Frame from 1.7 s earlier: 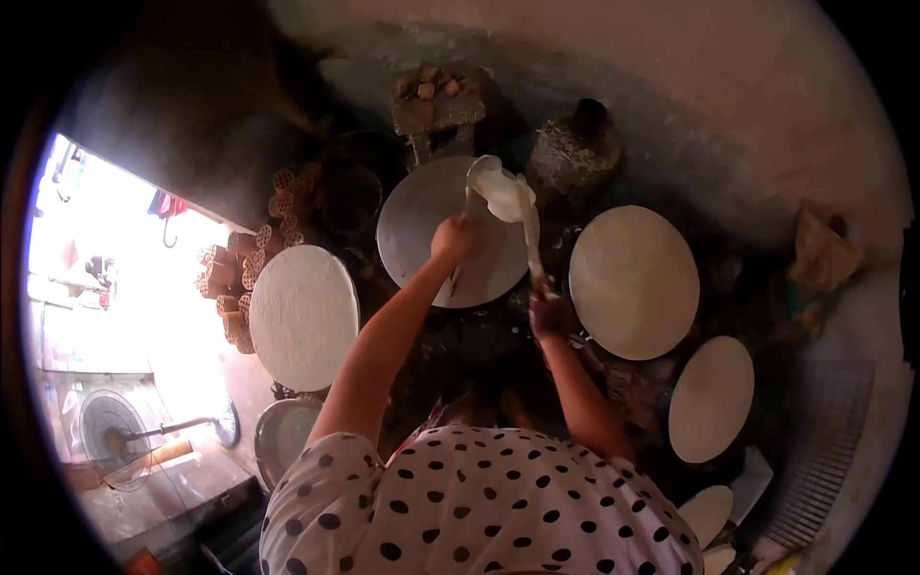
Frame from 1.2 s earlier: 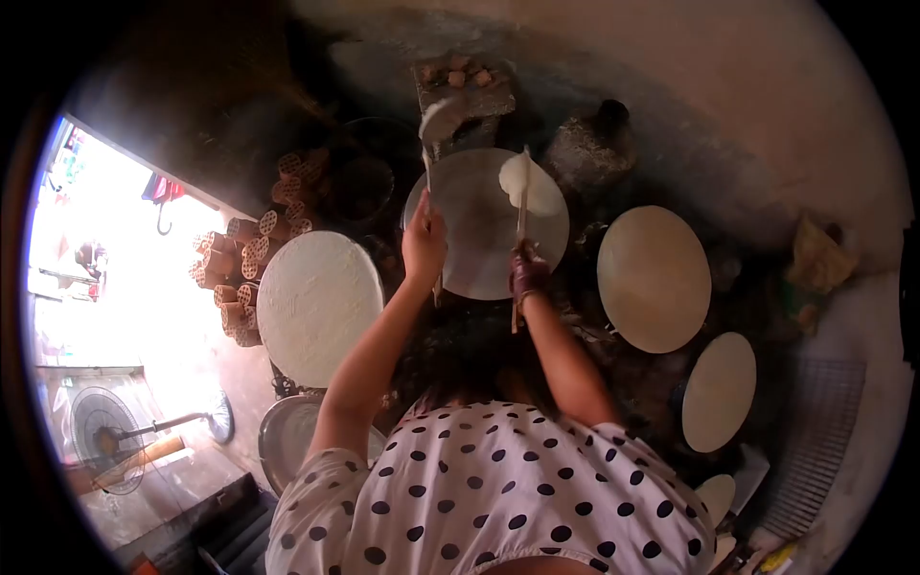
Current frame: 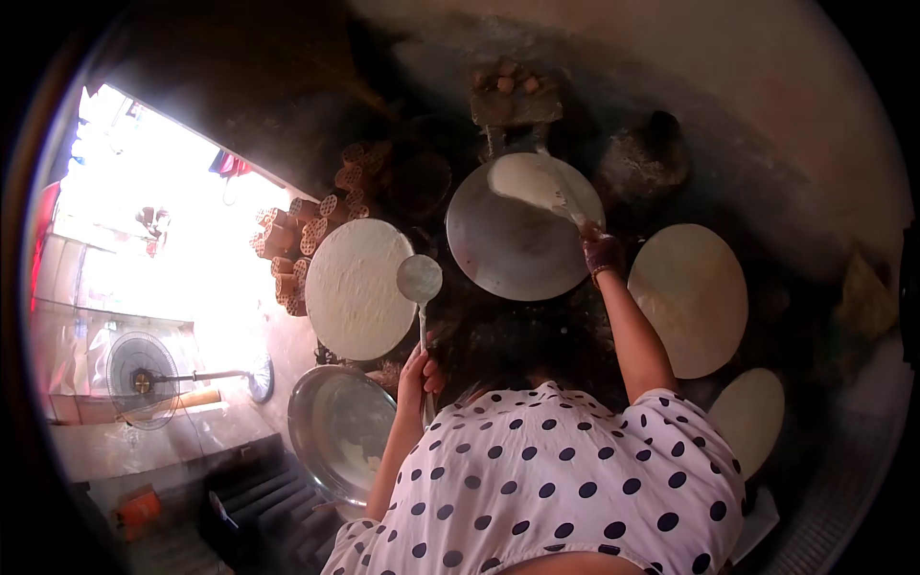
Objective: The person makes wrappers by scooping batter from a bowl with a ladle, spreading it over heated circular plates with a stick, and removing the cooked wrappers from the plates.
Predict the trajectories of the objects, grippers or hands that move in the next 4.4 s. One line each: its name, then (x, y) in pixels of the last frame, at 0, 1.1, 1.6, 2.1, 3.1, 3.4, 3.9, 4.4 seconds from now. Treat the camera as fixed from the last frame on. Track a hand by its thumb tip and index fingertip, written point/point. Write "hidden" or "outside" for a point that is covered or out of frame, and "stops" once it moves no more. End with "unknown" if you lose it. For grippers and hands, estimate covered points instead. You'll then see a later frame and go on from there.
metal ladle: (421, 305) (430, 322) (421, 330) (435, 349) (412, 392) (384, 417) (384, 414) (416, 388)
long flat spreading stick: (578, 216) (529, 214) (519, 234) (527, 221) (474, 272) (520, 307) (553, 315) (588, 286)
left hand: (425, 352)/(431, 334) (432, 363)/(437, 348) (430, 370)/(433, 354) (442, 391)/(444, 375) (415, 432)/(420, 416) (392, 456)/(395, 441) (389, 453)/(393, 436) (417, 431)/(424, 413)
right hand: (583, 227)/(586, 228) (556, 231)/(559, 225) (565, 247)/(561, 236) (566, 236)/(563, 226) (480, 299)/(485, 298) (505, 324)/(506, 332) (547, 335)/(544, 342) (594, 311)/(592, 318)

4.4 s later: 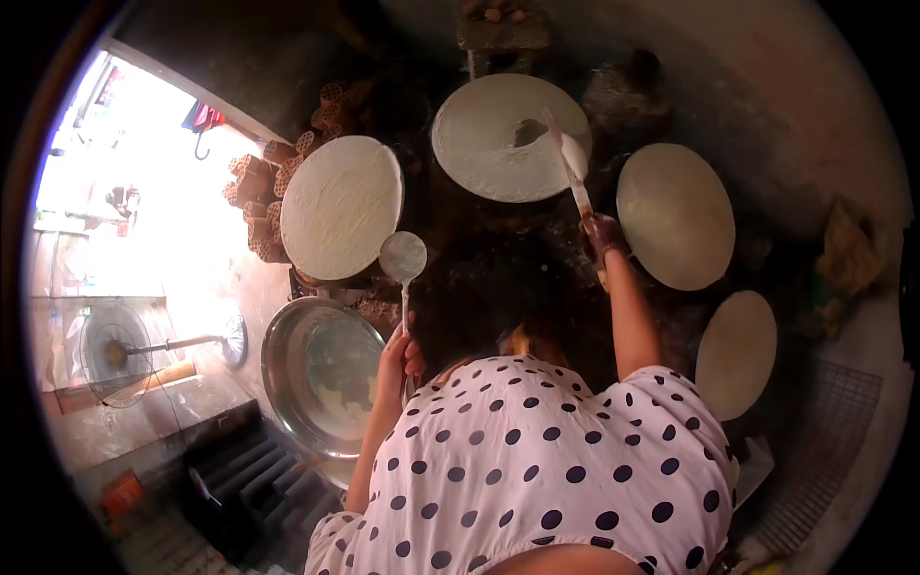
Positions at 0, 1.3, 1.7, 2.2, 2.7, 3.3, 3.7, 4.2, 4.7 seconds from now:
metal ladle: (404, 285) (458, 244) (474, 217) (494, 161) (433, 214) (329, 378) (276, 375) (289, 368) (280, 381)
long flat spreading stick: (578, 190) (579, 168) (566, 167) (525, 188) (550, 184) (460, 180) (410, 131) (373, 126) (317, 118)
round thin wrapper: (341, 207) (341, 207) (341, 207) (341, 207) (341, 207) (341, 207) (341, 207) (347, 208) (322, 208)
left hand: (405, 334)/(412, 314) (450, 295)/(459, 278) (465, 253)/(473, 242) (503, 179)/(509, 184) (422, 253)/(436, 242) (339, 418)/(345, 401) (298, 413)/(299, 396) (300, 400)/(304, 386) (289, 413)/(292, 398)
right hand: (585, 214)/(583, 222) (578, 190)/(579, 183) (580, 186)/(579, 182) (543, 221)/(542, 215) (547, 216)/(552, 214) (480, 208)/(491, 196) (408, 159)/(422, 163) (386, 158)/(407, 154) (345, 160)/(359, 153)

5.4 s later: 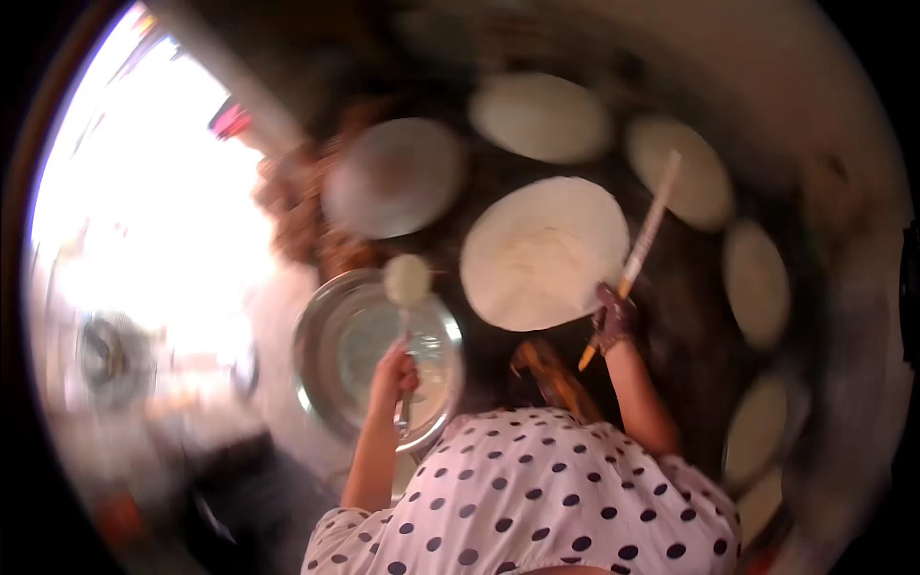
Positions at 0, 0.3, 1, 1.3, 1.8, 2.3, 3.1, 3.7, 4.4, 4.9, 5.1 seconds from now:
metal ladle: (405, 309) (576, 322) (718, 428) (723, 427) (720, 427) (718, 413) (692, 413) (696, 415) (727, 439) (614, 428) (458, 434)
long flat spreading stick: (638, 252) (794, 467) (764, 484) (754, 487) (753, 504) (732, 418) (743, 429) (818, 455) (725, 546) (717, 411) (572, 372)
round thin wrapper: (545, 253) (729, 421) (758, 435) (758, 435) (758, 435) (755, 428) (762, 427) (791, 426) hidden hidden hidden
round thin wrapper: (758, 428) (758, 428) (758, 428) (758, 428) (758, 428) (780, 449) (806, 474) (808, 454) (763, 511) stops
left hand: (402, 349)/(410, 341) (548, 349)/(559, 342) (699, 447)/(702, 443) (706, 447)/(708, 441) (702, 446)/(706, 439) (697, 445)/(697, 430) (669, 441)/(675, 430) (675, 442)/(679, 432) (712, 454)/(714, 450) (594, 461)/(607, 445) (470, 476)/(468, 457)
right hand: (602, 287)/(603, 297) (747, 486)/(758, 471) (748, 518)/(751, 514) (741, 517)/(746, 514) (739, 515)/(736, 516) (729, 452)/(734, 446) (752, 455)/(757, 449) (810, 458)/(808, 461) (725, 528)/(722, 527) (697, 435)/(690, 438) (596, 416)/(590, 406)

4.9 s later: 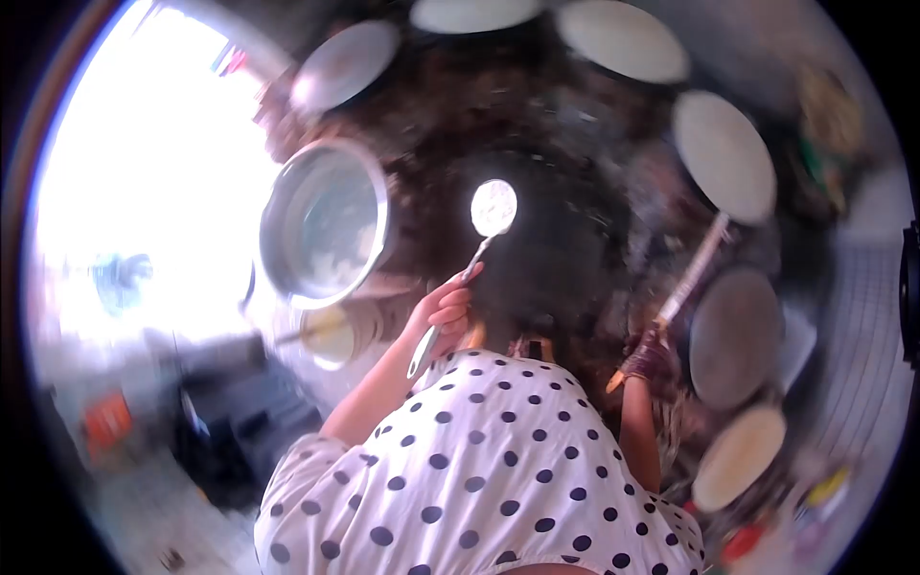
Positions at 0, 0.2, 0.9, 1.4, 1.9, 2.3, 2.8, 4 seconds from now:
metal ladle: (484, 241) (341, 252) (339, 256) (352, 268) (276, 277) (302, 274) (305, 279) (210, 233)
long flat spreading stick: (678, 295) (479, 212) (367, 245) (367, 231) (308, 248) (331, 255) (337, 265) (264, 203)
left hand: (456, 279)/(478, 266) (345, 297)/(351, 282) (339, 266)/(344, 267) (351, 279)/(358, 280) (279, 291)/(285, 288) (300, 285)/(305, 288) (308, 292)/(311, 293) (215, 259)/(222, 247)
right hand: (652, 323)/(643, 328) (504, 263)/(500, 253) (379, 241)/(376, 238) (373, 226)/(372, 226) (321, 243)/(326, 242) (343, 259)/(344, 254) (346, 263)/(349, 261) (270, 205)/(265, 192)

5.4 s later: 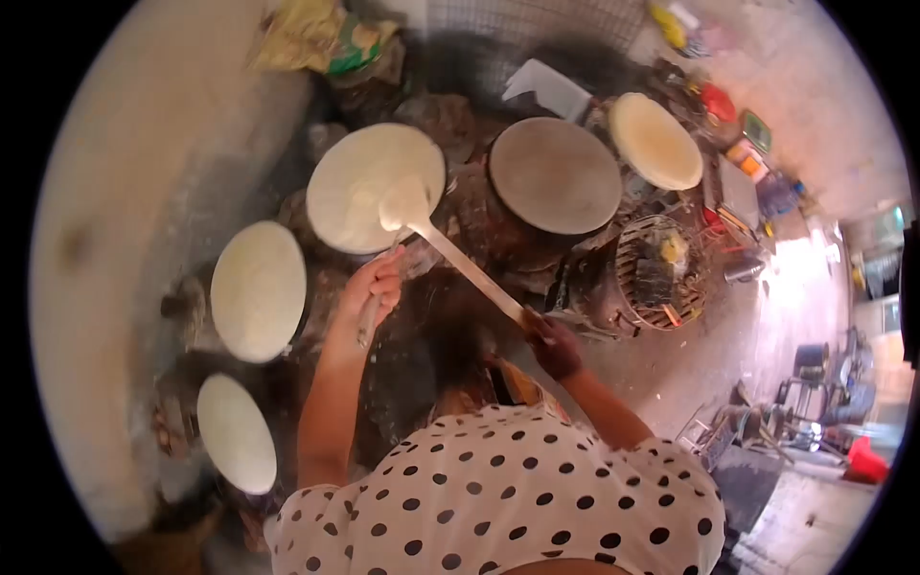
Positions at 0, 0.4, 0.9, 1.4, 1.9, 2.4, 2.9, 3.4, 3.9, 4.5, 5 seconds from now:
metal ladle: (397, 237) (598, 161) (604, 152) (541, 87) (489, 155) (454, 182) (471, 194) (487, 210) (488, 220) (486, 231) (490, 264)
long flat spreading stick: (482, 280) (653, 219) (635, 221) (612, 215) (588, 194) (581, 183) (581, 174) (569, 174) (564, 177) (565, 171) (561, 196)
left hand: (386, 257)/(401, 249) (594, 168)/(596, 172) (593, 170)/(591, 163) (537, 132)/(533, 115) (476, 187)/(481, 181) (437, 220)/(446, 213) (459, 233)/(467, 228) (481, 249)/(485, 242) (486, 260)/(489, 251) (487, 268)/(490, 261) (501, 304)/(498, 294)
right hand: (530, 336)/(527, 312) (665, 266)/(668, 251) (643, 251)/(644, 244) (602, 238)/(603, 234) (576, 204)/(589, 204) (574, 196)/(584, 196) (584, 190)/(587, 185) (582, 191)/(582, 188) (588, 198)/(584, 186) (586, 190)/(588, 184) (595, 212)/(587, 199)

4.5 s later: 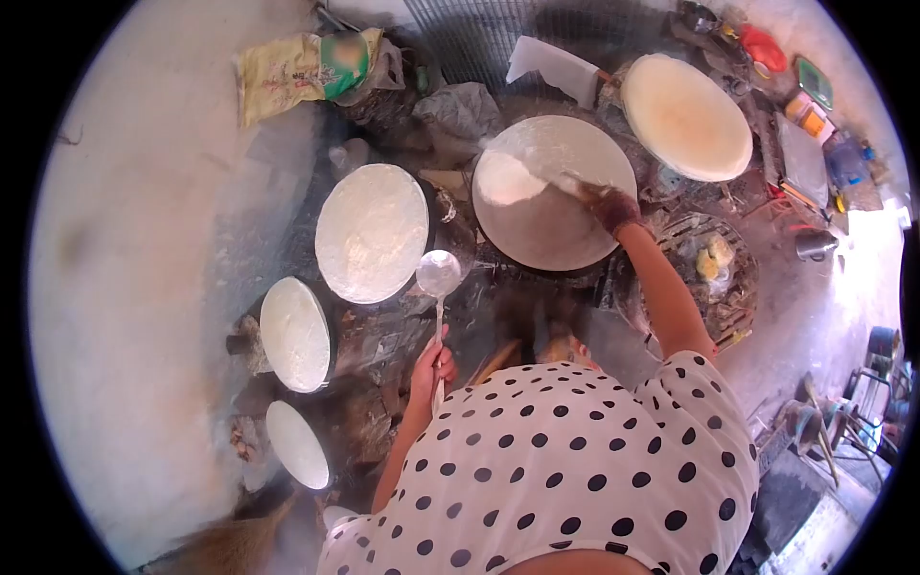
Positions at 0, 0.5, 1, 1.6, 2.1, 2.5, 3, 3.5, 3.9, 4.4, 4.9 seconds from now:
metal ladle: (440, 299) (448, 331) (434, 352) (415, 387) (405, 383) (415, 369) (458, 342) (471, 351) (481, 352) (512, 244) (504, 272)
long flat spreading stick: (561, 181) (557, 214) (592, 245) (571, 264) (579, 270) (599, 263) (623, 242) (585, 244) (596, 235) (615, 245) (562, 264)
left hand: (437, 343)/(447, 330) (454, 376)/(459, 360) (439, 393)/(445, 378) (417, 426)/(424, 410) (406, 423)/(414, 408) (417, 410)/(425, 394) (457, 389)/(466, 371) (468, 395)/(476, 378) (475, 394)/(484, 376) (519, 270)/(524, 270) (500, 317)/(510, 302)
right hand: (588, 203)/(594, 191) (601, 229)/(591, 213) (636, 278)/(630, 261) (547, 290)/(546, 289) (560, 299)/(575, 301) (602, 297)/(606, 300) (625, 277)/(626, 280) (586, 272)/(588, 255) (604, 264)/(605, 250) (615, 294)/(616, 278) (583, 289)/(576, 276)

